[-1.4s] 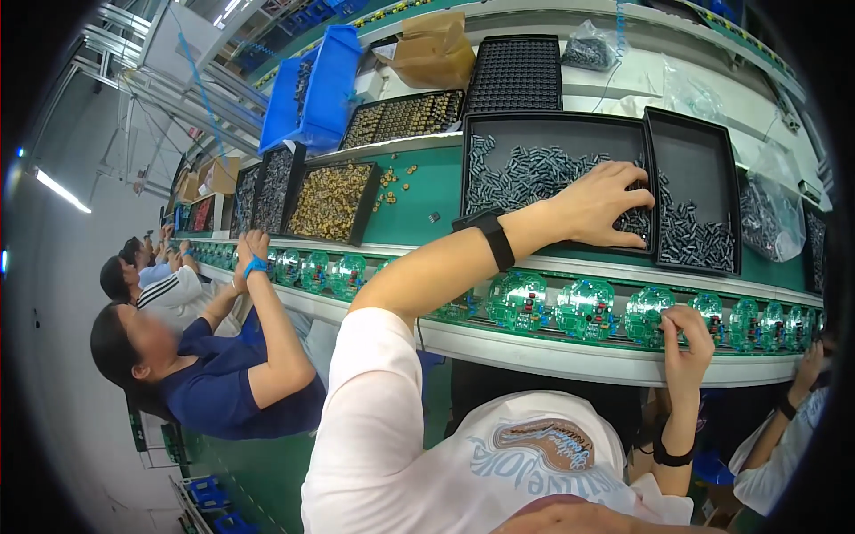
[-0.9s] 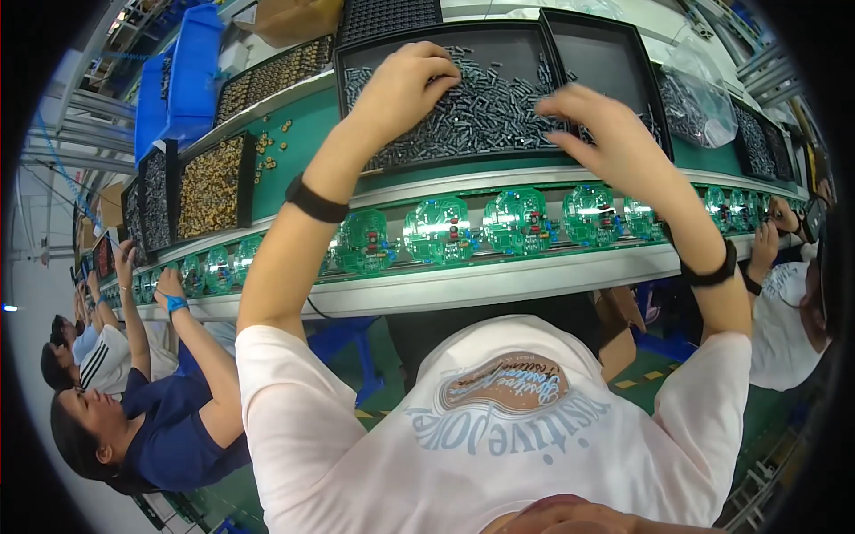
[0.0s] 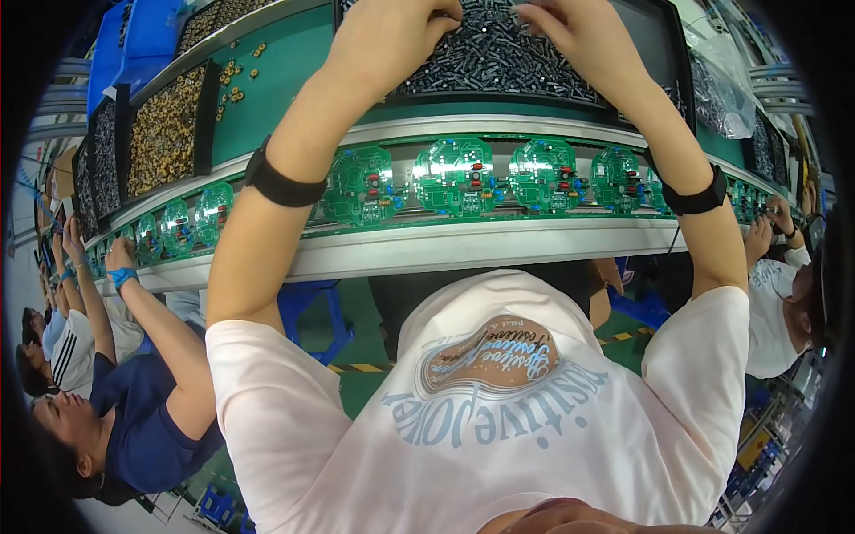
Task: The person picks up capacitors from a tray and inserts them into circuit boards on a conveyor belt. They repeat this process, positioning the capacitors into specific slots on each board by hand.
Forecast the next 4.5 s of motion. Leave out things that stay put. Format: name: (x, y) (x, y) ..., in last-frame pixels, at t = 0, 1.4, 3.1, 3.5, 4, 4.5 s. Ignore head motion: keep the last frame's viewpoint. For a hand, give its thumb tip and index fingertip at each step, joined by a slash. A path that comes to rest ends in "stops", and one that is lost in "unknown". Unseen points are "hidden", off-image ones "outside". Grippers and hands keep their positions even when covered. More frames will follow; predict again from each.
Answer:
small dark cylindrical capacitor: (514, 9) (477, 140) hidden hidden hidden hidden
small dark cylindrical capacitor: hidden (386, 132) (381, 150) hidden hidden hidden
small black capacitor: hidden hidden hidden (604, 135) (565, 160) (504, 203)
left hand: (450, 22)/(449, 12) (362, 138)/(373, 125) (370, 150)/(373, 141) (372, 154)/(383, 138) (419, 42)/(415, 33) (458, 10)/outside
right hand: (520, 15)/(513, 3) (488, 141)/(486, 135) (588, 36)/(579, 22) (623, 144)/(607, 124) (578, 162)/(559, 144) (520, 202)/(516, 192)

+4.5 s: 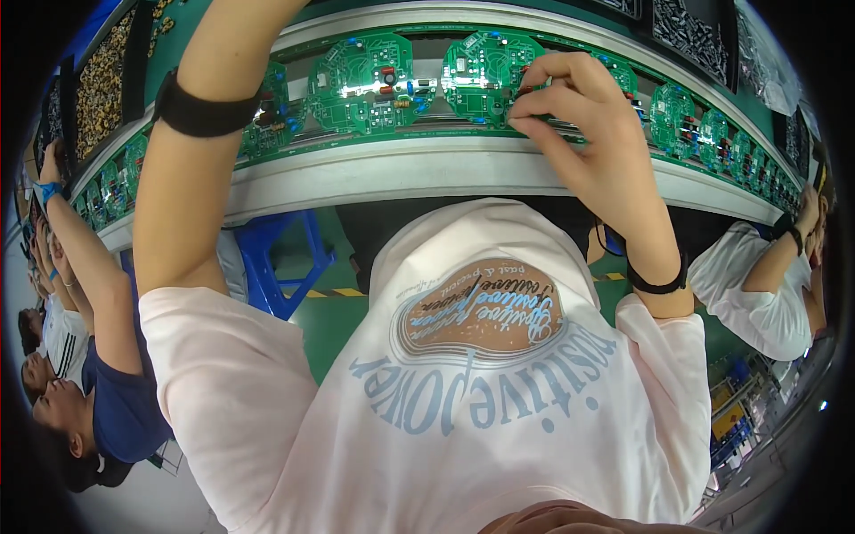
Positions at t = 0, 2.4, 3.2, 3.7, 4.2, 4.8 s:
small black capacitor: hidden hidden (690, 77) (632, 81) (565, 91) (575, 98)
left hand: outside (378, 139)/(372, 130) (611, 5)/outside outside outside (427, 30)/(420, 27)
right hand: (530, 122)/(526, 109) (693, 9)/(689, 1) (708, 91)/(690, 67) (637, 96)/(627, 75) (578, 98)/(580, 84) (588, 102)/(586, 90)

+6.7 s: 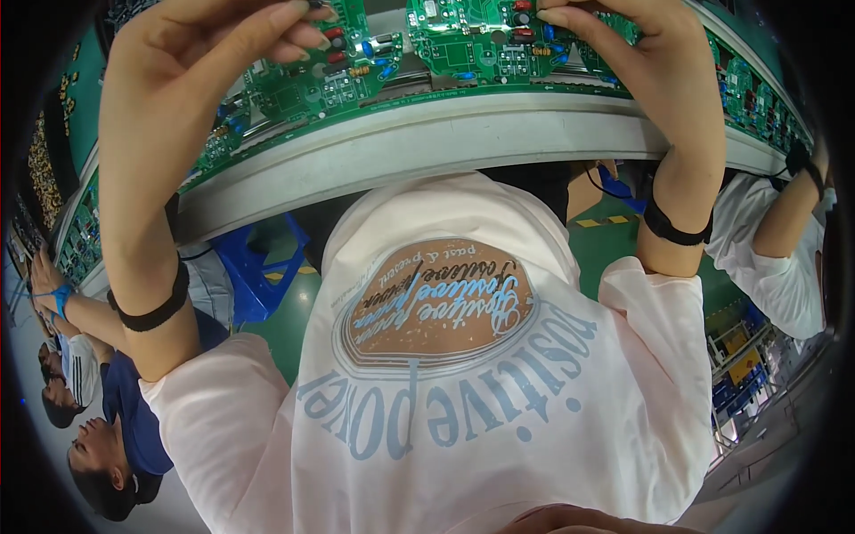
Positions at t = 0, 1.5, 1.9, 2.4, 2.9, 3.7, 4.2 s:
small black capacitor: (538, 13) (553, 19) (547, 13) (575, 33) (588, 35) hidden hidden
left hand: (270, 21)/outside (282, 33)/(306, 10) (348, 13)/(353, 1) (367, 13)/(372, 2) (371, 19)/(377, 9) (406, 61)/(403, 53) unknown
right hand: (550, 17)/(558, 5) (567, 29)/(572, 14) (568, 32)/(568, 17) (596, 35)/(592, 19) (619, 36)/(617, 19) (602, 53)/(607, 44) (578, 41)/(581, 32)

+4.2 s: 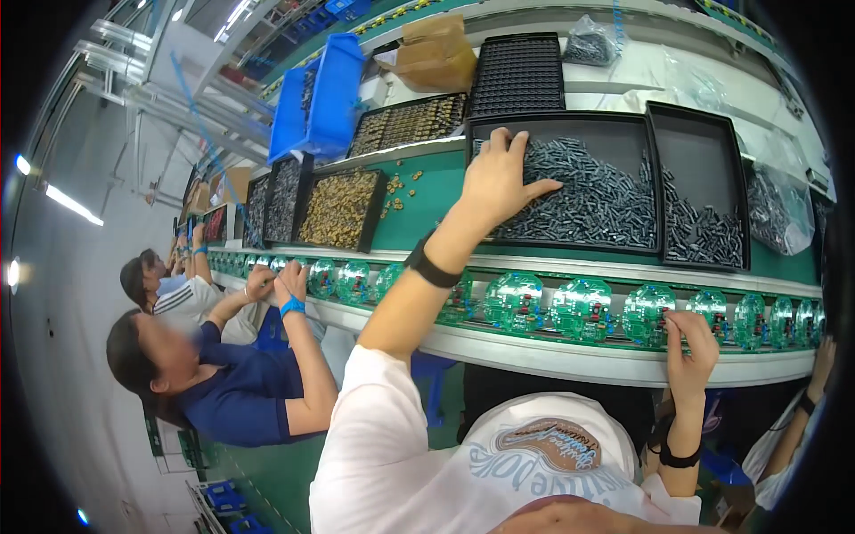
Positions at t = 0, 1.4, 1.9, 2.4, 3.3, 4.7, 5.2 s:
small dark cylindrical capacitor: hidden (593, 175) (572, 245) (532, 276) hidden hidden hidden
left hand: (554, 177)/(540, 139) (537, 190)/(542, 179) (535, 176)/(534, 165) (491, 208)/(494, 195) (459, 266)/(470, 260) stops
right hand: (672, 323)/(673, 318) (595, 183)/(587, 176) (579, 245)/(570, 239) (539, 273)/(538, 267) (559, 266)/(551, 257) (621, 214)/(618, 205) unknown

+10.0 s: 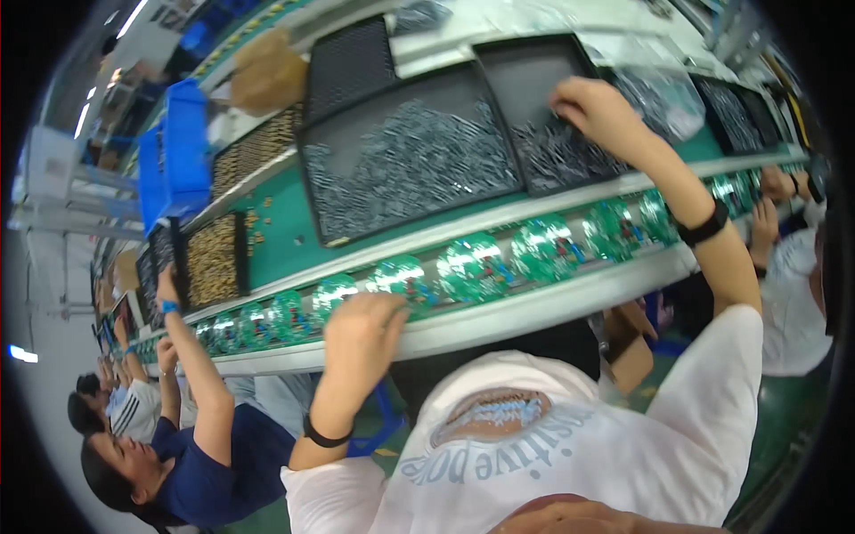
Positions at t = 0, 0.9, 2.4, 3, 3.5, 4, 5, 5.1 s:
small black capacitor: hidden (609, 154) (523, 252) (520, 254) (514, 252) (508, 255) (524, 253) (523, 253)
small black capacitor: hidden hidden (414, 253) (418, 263) (418, 254) (417, 259) (424, 267) (426, 267)
left hand: (406, 314)/(403, 304) (590, 166)/(608, 144) (406, 245)/(414, 265) (416, 273)/(404, 286) (409, 265)/(401, 268) (415, 268)/(421, 249) (411, 271)/(425, 256) (411, 272)/(426, 258)
right hand: (563, 109)/(558, 101) (621, 157)/(601, 146) (535, 249)/(531, 240) (529, 252)/(523, 244) (523, 255)/(521, 250) (517, 255)/(514, 250) (535, 251)/(530, 240) (534, 251)/(529, 241)

